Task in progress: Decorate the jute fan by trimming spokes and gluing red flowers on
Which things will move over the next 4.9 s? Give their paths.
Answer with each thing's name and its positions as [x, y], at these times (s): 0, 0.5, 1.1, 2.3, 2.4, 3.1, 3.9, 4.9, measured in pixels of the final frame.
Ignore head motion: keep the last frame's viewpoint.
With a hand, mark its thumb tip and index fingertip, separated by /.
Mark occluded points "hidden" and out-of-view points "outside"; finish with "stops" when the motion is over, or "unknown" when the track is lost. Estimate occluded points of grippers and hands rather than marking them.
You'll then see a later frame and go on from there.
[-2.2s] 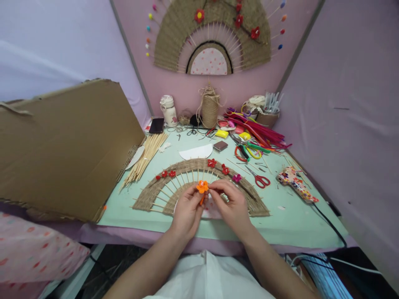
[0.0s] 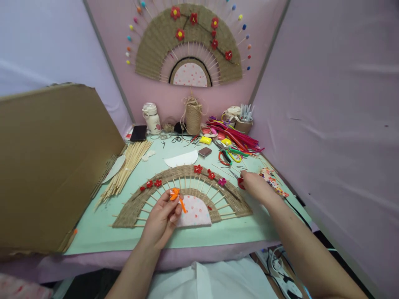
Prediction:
orange pipe-cleaner flower: [175, 195] [180, 198] [177, 199] [209, 193] [213, 192] [218, 192] [217, 195] [215, 197]
small red-handled scissors: [240, 180] [235, 188] [202, 221] [220, 211] [224, 210] [233, 208] [233, 212] [231, 216]
left hand: [180, 197]/[177, 192] [181, 207]/[180, 193] [179, 201]/[177, 193] [214, 194]/[210, 189] [218, 192]/[213, 187] [224, 193]/[219, 187] [223, 195]/[222, 182] [224, 198]/[221, 193]
right hand: [245, 182]/[242, 180] [235, 189]/[233, 184] [199, 231]/[197, 216] [211, 217]/[211, 208] [213, 215]/[214, 206] [221, 216]/[222, 208] [220, 221]/[220, 214] [219, 225]/[216, 219]

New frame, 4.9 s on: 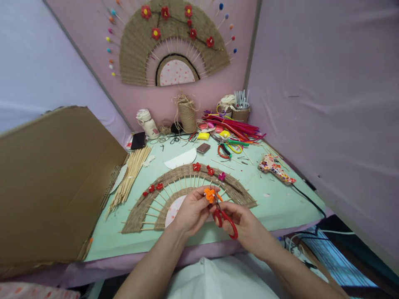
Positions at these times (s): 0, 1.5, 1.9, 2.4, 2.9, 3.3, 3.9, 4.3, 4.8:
orange pipe-cleaner flower: [210, 195] [205, 188] [198, 182] [193, 178] [182, 180] [169, 184] [189, 192] [192, 194] [194, 197]
small red-handled scissors: [222, 215] [233, 188] [234, 166] [237, 164] stops
left hand: [217, 196]/[217, 190] [212, 193]/[210, 181] [203, 185]/[201, 179] [192, 179]/[193, 174] [182, 183]/[182, 174] [170, 184]/[165, 176] [189, 190]/[184, 183] [192, 192]/[192, 187] [196, 196]/[196, 193]
right hand: [214, 225]/[213, 218] [222, 194]/[223, 182] [231, 168]/[231, 164] [239, 163]/[240, 159] [241, 165]/[240, 167] [258, 166]/[259, 163] [197, 192]/[196, 194] [198, 195]/[197, 196] [200, 196]/[199, 200]

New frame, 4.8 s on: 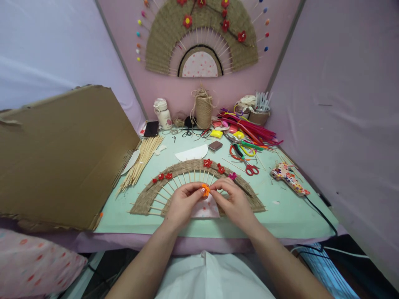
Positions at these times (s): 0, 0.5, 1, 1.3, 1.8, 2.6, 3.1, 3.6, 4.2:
orange pipe-cleaner flower: [205, 190] [204, 190] [208, 199] [210, 201] [213, 204] [182, 187] [154, 198] [148, 191] [161, 198]
floral-patterned glue gun: [289, 177] [289, 177] [289, 177] [289, 177] [289, 177] [285, 174] hidden hidden [186, 207]
left hand: [208, 190]/[208, 187] [206, 189]/[206, 186] [207, 196]/[212, 195] [210, 200]/[212, 193] [213, 202]/[214, 192] [185, 187]/[180, 182] [154, 196]/[151, 195] [145, 189]/[146, 187] [161, 195]/[160, 193]
right hand: [212, 190]/[210, 194] [217, 188]/[214, 190] [211, 194]/[210, 202] [212, 198]/[212, 205] [214, 200]/[216, 205] [286, 181]/[296, 181] unknown

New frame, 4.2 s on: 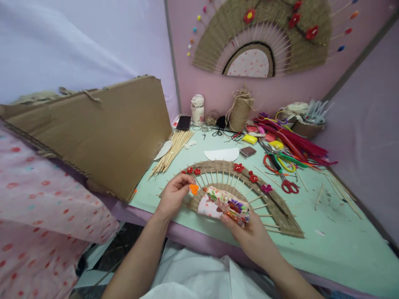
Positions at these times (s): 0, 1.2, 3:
right hand: [221, 213]/[216, 205] [220, 213]/[216, 207] [223, 213]/[220, 218]

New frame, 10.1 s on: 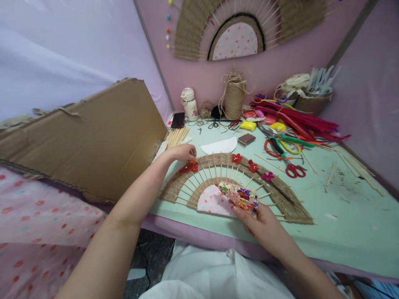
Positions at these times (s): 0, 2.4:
left hand: [196, 161]/[194, 157] [164, 186]/[171, 176]

